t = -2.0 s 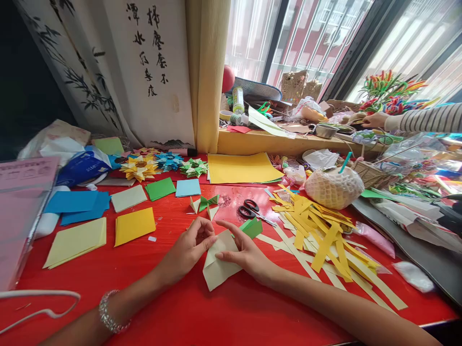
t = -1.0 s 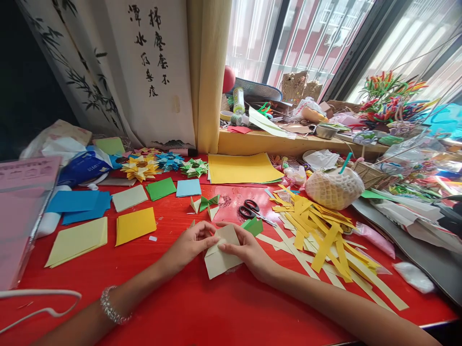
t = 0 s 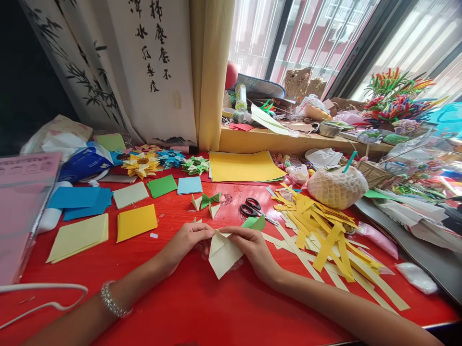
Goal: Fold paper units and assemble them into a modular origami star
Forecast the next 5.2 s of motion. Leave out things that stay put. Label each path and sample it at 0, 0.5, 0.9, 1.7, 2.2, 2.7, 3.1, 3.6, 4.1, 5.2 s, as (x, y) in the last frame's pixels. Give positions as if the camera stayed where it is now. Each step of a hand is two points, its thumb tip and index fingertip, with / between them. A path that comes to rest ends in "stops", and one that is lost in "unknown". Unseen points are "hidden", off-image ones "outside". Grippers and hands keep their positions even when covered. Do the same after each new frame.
pale yellow origami paper: (224, 254) (222, 255) (222, 255) (219, 256) (218, 256) (219, 259) (218, 263) (218, 244) (228, 233) (223, 241)
left hand: (216, 230)/(215, 244) (216, 230)/(216, 241) (215, 225)/(209, 244) (216, 234)/(214, 246) (216, 233)/(213, 245) (216, 235)/(216, 244) (219, 237)/(217, 246) (209, 219)/(208, 230) (216, 229)/(215, 236) (215, 226)/(211, 244)
right hand: (230, 236)/(220, 231) (232, 238)/(219, 236) (231, 240)/(218, 236) (225, 237)/(219, 248) (225, 237)/(222, 249) (223, 240)/(221, 249) (222, 243)/(224, 252) (232, 229)/(235, 237) (226, 237)/(222, 233) (233, 231)/(221, 227)

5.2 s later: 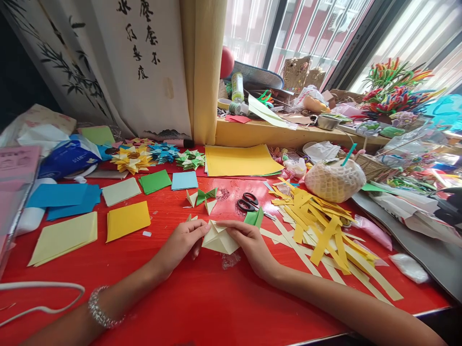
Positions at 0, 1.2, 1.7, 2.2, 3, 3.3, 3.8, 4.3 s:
pale yellow origami paper: (219, 238) (221, 218) (224, 221) (224, 228) (222, 228) (223, 228) (221, 231) (219, 236)
left hand: (211, 223)/(207, 242) (205, 216)/(207, 224) (215, 231)/(208, 238) (214, 226)/(213, 237) (219, 235)/(210, 241) (219, 235)/(211, 242) (215, 226)/(211, 234) (214, 227)/(212, 226)
right hand: (229, 228)/(217, 224) (226, 227)/(217, 225) (226, 227)/(218, 234) (224, 231)/(219, 244) (227, 227)/(221, 249) (224, 229)/(221, 244) (224, 231)/(222, 247) (228, 225)/(224, 233)

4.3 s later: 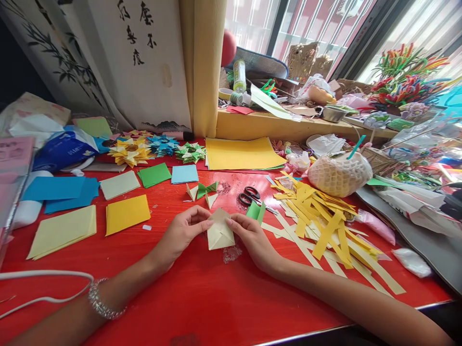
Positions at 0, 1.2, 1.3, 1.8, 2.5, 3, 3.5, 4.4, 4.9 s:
pale yellow origami paper: (220, 231) (224, 237) (223, 237) (221, 242) (218, 242) (220, 243) (221, 239) (221, 240) (220, 229)
left hand: (215, 221)/(213, 220) (219, 227)/(216, 227) (219, 226)/(216, 224) (219, 227)/(220, 227) (218, 223)/(218, 228) (218, 226)/(219, 231) (217, 226)/(218, 219) (219, 229)/(216, 239) (214, 221)/(216, 211)

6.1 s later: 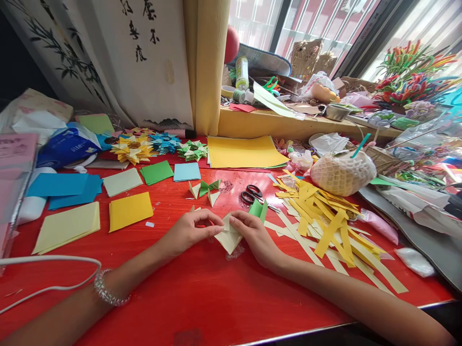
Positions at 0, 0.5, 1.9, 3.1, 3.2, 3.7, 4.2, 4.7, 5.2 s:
pale yellow origami paper: (229, 235) (224, 223) (226, 220) (215, 238) (216, 230) (223, 230) (220, 228) (219, 220) (220, 218)
left hand: (222, 228)/(223, 228) (214, 216)/(218, 217) (211, 221)/(221, 222) (220, 224)/(220, 231) (216, 216)/(214, 223) (216, 218)/(215, 230) (217, 221)/(222, 223) (212, 217)/(220, 211) (213, 219)/(221, 208)
right hand: (231, 218)/(227, 226) (232, 216)/(225, 222) (238, 214)/(228, 211) (219, 238)/(216, 210) (219, 237)/(213, 233) (225, 223)/(227, 236) (224, 224)/(224, 235) (228, 219)/(224, 225) (230, 217)/(228, 214)

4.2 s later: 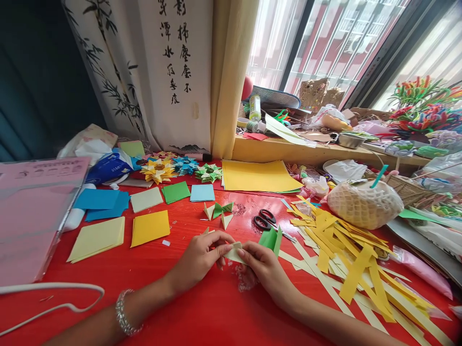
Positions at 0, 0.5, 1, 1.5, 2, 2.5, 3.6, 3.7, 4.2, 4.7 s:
pale yellow origami paper: (235, 253) (234, 244) (235, 242) (238, 240) (236, 243) (234, 243) (233, 251) (234, 249) (236, 250) (230, 242)
left hand: (232, 245)/(236, 248) (227, 240)/(235, 235) (228, 243)/(235, 232) (228, 244)/(241, 229) (229, 243)/(235, 242) (230, 242)/(236, 244) (235, 250)/(227, 252) (235, 251)/(227, 253) (236, 255)/(227, 259) (234, 244)/(229, 228)
right hand: (239, 250)/(238, 261) (242, 245)/(238, 250) (245, 243)/(242, 238) (248, 240)/(247, 237) (246, 242)/(242, 242) (245, 246)/(239, 244) (243, 248)/(239, 247) (244, 248)/(239, 247) (243, 248)/(243, 246) (240, 246)/(240, 252)

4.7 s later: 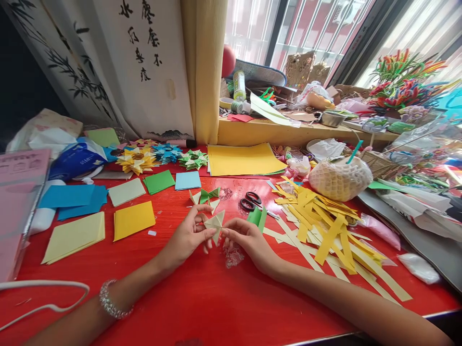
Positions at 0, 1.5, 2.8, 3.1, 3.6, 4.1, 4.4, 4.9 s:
pale yellow origami paper: (215, 226) (222, 235) (220, 224) (222, 224) (222, 226) (220, 235) (220, 234) (220, 229)
left hand: (218, 228)/(214, 213) (221, 240)/(228, 220) (218, 229)/(222, 220) (219, 228)/(223, 224) (214, 225)/(214, 235) (220, 229)/(221, 237) (220, 229)/(220, 233) (221, 233)/(219, 235)
right hand: (224, 229)/(224, 234) (224, 239)/(227, 254) (227, 229)/(225, 240) (229, 225)/(228, 239) (227, 229)/(230, 242) (223, 238)/(228, 251) (223, 238)/(227, 251) (227, 228)/(222, 219)

